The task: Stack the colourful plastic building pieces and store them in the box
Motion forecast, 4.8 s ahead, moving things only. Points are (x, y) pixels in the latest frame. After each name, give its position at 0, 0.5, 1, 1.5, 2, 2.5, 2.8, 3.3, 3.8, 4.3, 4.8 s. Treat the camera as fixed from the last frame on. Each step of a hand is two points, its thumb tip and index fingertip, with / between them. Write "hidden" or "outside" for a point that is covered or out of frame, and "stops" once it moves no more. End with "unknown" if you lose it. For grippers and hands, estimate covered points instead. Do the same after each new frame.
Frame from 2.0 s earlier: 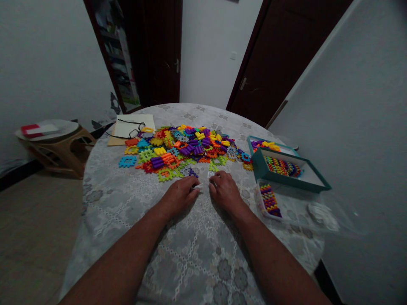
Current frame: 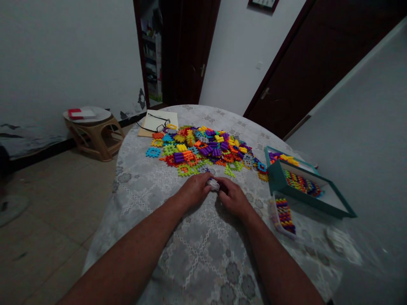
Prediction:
white plastic pieces: (214, 184) (212, 184) (311, 199) hidden hidden hidden hidden hidden hidden hidden hidden
stack of green and purple triangle pieces: (230, 172) (230, 172) (230, 172) (230, 172) (230, 172) (230, 169) (229, 169) (226, 175) (219, 181) stops
left hand: (209, 188)/(215, 180) (210, 183)/(214, 173) (212, 183)/(211, 180) (202, 173)/(203, 171) (203, 178)/(207, 176) (203, 179)/(207, 178) (204, 180)/(207, 178) (204, 180)/(208, 179) (210, 190)/(216, 186) (212, 191)/(216, 185) (215, 194)/(218, 188)
right hand: (221, 193)/(212, 182) (213, 190)/(209, 181) (314, 203)/(308, 199) (372, 229)/(370, 224) (227, 172)/(234, 166) (230, 172)/(236, 166) (227, 174)/(229, 166) (225, 180)/(231, 175) (235, 184)/(235, 178) (237, 185)/(237, 175) (233, 184)/(229, 179)

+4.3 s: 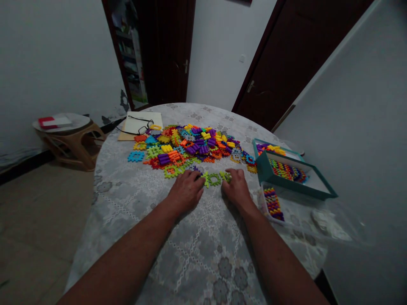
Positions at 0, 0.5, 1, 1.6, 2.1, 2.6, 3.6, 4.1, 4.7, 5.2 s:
stack of green and purple triangle pieces: (207, 180) (207, 180) (207, 179) (206, 190) (202, 197) (204, 194) (192, 186) stops
green square frame piece: (215, 180) (214, 178) (228, 173) stops
left hand: (201, 189)/(205, 184) (205, 192)/(207, 186) (201, 190)/(202, 184) (196, 188)/(198, 186) (196, 196)/(201, 195) (201, 201)/(202, 192) (184, 189)/(187, 188) (182, 192)/(188, 189) stops
right hand: (227, 181)/(226, 171) (221, 181)/(216, 176) (217, 183)/(213, 180) (212, 190)/(207, 188) (206, 191)/(203, 191) (213, 200)/(210, 194) (203, 175)/(203, 171) (204, 177)/(204, 176) (202, 172)/(203, 174) (207, 178)/(206, 177)

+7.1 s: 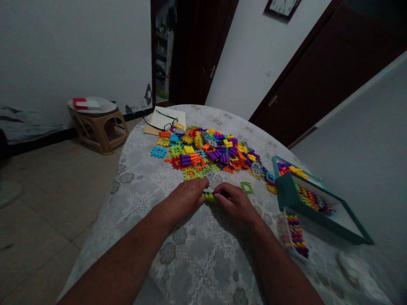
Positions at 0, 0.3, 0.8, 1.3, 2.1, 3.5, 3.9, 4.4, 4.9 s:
grey triangle piece: (211, 175) (211, 175) (210, 175) (218, 187) hidden hidden hidden hidden hidden
green triangle piece: hidden hidden hidden hidden hidden (207, 169) (207, 169) (207, 171) (216, 182)
left hand: (202, 199)/(207, 193) (203, 199)/(206, 197) (203, 198)/(211, 193) (203, 198)/(213, 184) (203, 197)/(207, 194) (202, 198)/(210, 188) (203, 199)/(207, 196) stops
right hand: (217, 195)/(215, 197) (218, 188)/(215, 188) (210, 186)/(212, 183) (224, 193)/(222, 196) (219, 194)/(216, 195) (216, 193)/(215, 196) (216, 194)/(213, 195) (211, 175)/(208, 171) (220, 189)/(218, 185)

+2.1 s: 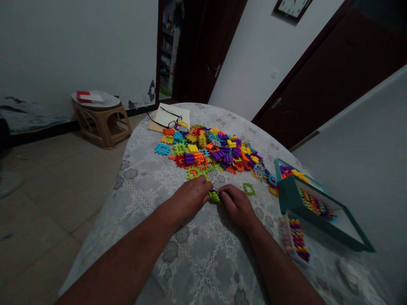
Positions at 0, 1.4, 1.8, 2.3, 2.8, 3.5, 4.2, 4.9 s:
green triangle piece: hidden (210, 169) (210, 169) (210, 170) (219, 182) (215, 189) hidden hidden
green triangle piece: hidden (219, 168) (219, 168) (219, 168) (219, 168) (219, 168) (225, 183) (215, 187)
right hand: (222, 194)/(218, 195) (219, 193)/(218, 196) (219, 194)/(216, 195) (214, 175)/(211, 171) (223, 189)/(221, 185) (221, 192)/(216, 189) (229, 189)/(229, 190) (220, 186)/(217, 188)

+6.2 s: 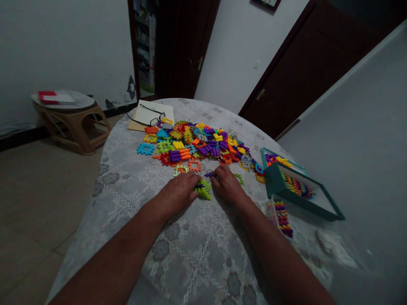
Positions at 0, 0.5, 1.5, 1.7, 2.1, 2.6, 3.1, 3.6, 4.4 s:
purple triangle piece: (211, 175) (212, 185) (218, 193) (217, 193) (217, 184) (205, 181) hidden hidden hidden
orange triangle piece: (224, 164) (224, 164) (224, 164) (224, 164) (224, 164) (224, 164) (224, 166) (214, 177) (206, 179)
right hand: (213, 178)/(212, 176) (216, 182)/(214, 183) (228, 201)/(220, 193) (221, 203)/(218, 195) (222, 188)/(219, 188) (207, 183)/(202, 182) (226, 171)/(225, 168) (216, 178)/(217, 182) (208, 186)/(206, 179)

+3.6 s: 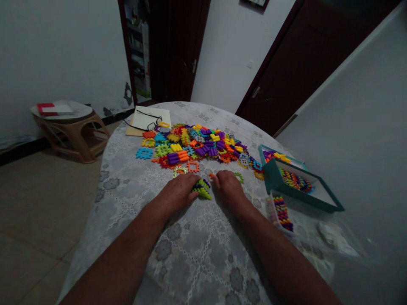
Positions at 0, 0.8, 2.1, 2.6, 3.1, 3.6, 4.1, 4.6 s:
stack of green and purple triangle pieces: (203, 189) (202, 188) (200, 188) (197, 188) (197, 187) (265, 187) (296, 207) (295, 208)
orange triangle piece: (212, 176) (204, 179) hidden hidden hidden hidden hidden hidden
left hand: (195, 193)/(202, 183) (195, 193)/(201, 183) (192, 198)/(203, 181) (188, 183)/(196, 171) (192, 185)/(198, 177) (193, 179)/(191, 175) (192, 179)/(188, 176) (192, 180)/(187, 177)
right hand: (214, 177)/(215, 181) (206, 185)/(204, 179) (201, 197)/(198, 176) (202, 198)/(200, 175) (199, 196)/(199, 182) (266, 199)/(270, 180) (297, 215)/(299, 206) (300, 215)/(300, 195)

